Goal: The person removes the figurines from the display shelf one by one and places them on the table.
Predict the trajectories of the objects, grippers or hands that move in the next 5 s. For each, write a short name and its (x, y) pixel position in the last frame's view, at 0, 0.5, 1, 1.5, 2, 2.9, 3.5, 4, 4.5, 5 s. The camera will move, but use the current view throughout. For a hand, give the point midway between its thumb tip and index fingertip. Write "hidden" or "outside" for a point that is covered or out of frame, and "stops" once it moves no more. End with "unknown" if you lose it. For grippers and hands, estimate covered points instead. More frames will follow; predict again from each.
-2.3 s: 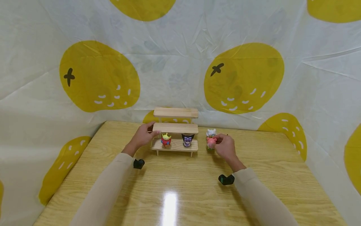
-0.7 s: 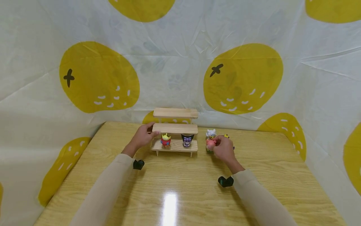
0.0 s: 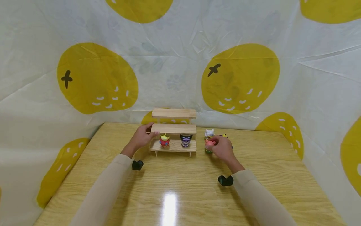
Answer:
black and purple pointy-eared figurine: (186, 141) (186, 141) (186, 141) (186, 141) (186, 141) (187, 140) (189, 141) (194, 142) (199, 142) (203, 142)
right hand: (212, 144) (213, 139) (207, 137) (195, 140) (189, 141) (189, 140) (191, 141) (196, 142) (201, 142) (206, 143)

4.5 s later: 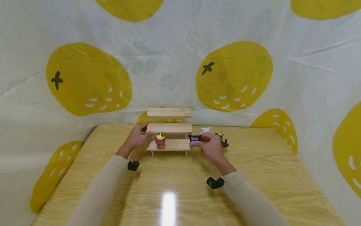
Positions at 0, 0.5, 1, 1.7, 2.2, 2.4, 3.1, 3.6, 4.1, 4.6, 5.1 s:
black and purple pointy-eared figurine: (195, 141) (199, 141) (202, 142) (207, 144) (209, 145) (209, 146) (213, 149) (216, 150) (218, 152) (221, 152) (222, 152)
right hand: (197, 140) (201, 141) (205, 143) (209, 145) (212, 147) (212, 148) (216, 150) (219, 151) (222, 152) (224, 153) (225, 153)

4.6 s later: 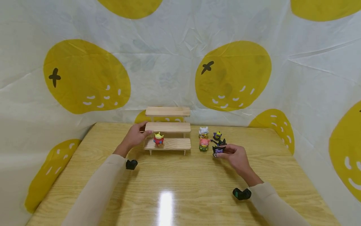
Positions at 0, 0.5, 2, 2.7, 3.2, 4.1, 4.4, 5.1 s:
right hand: (222, 152) (223, 152) (228, 154) stops

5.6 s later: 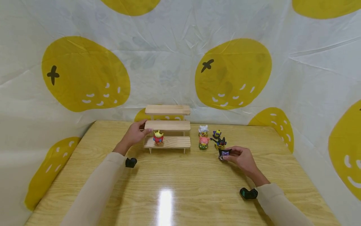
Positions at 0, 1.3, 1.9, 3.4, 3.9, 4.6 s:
right hand: (228, 155) (232, 143) (218, 144) (195, 144) (188, 142) (180, 141)

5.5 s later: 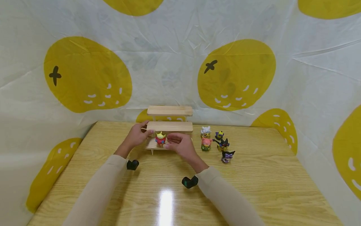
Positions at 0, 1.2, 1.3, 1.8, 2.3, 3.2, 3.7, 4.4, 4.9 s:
green alien figurine in red outfit: (161, 139) (160, 138) (161, 138) (161, 139) (166, 140) (177, 142) (182, 143) (188, 144) (192, 145)
right hand: (169, 141) (162, 138) (162, 138) (162, 138) (167, 140) (179, 141) (184, 143) (190, 144) (194, 144)

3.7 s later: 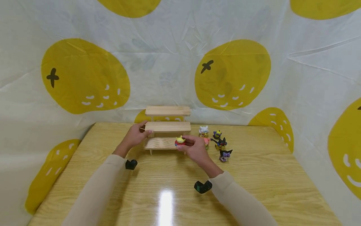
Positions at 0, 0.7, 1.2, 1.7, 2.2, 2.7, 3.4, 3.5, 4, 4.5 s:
green alien figurine in red outfit: (180, 143) (186, 143) (190, 144) (195, 145) (198, 146) (200, 146) (203, 148) stops
right hand: (182, 142) (188, 143) (192, 144) (198, 144) (201, 144) (203, 145) (206, 146) stops

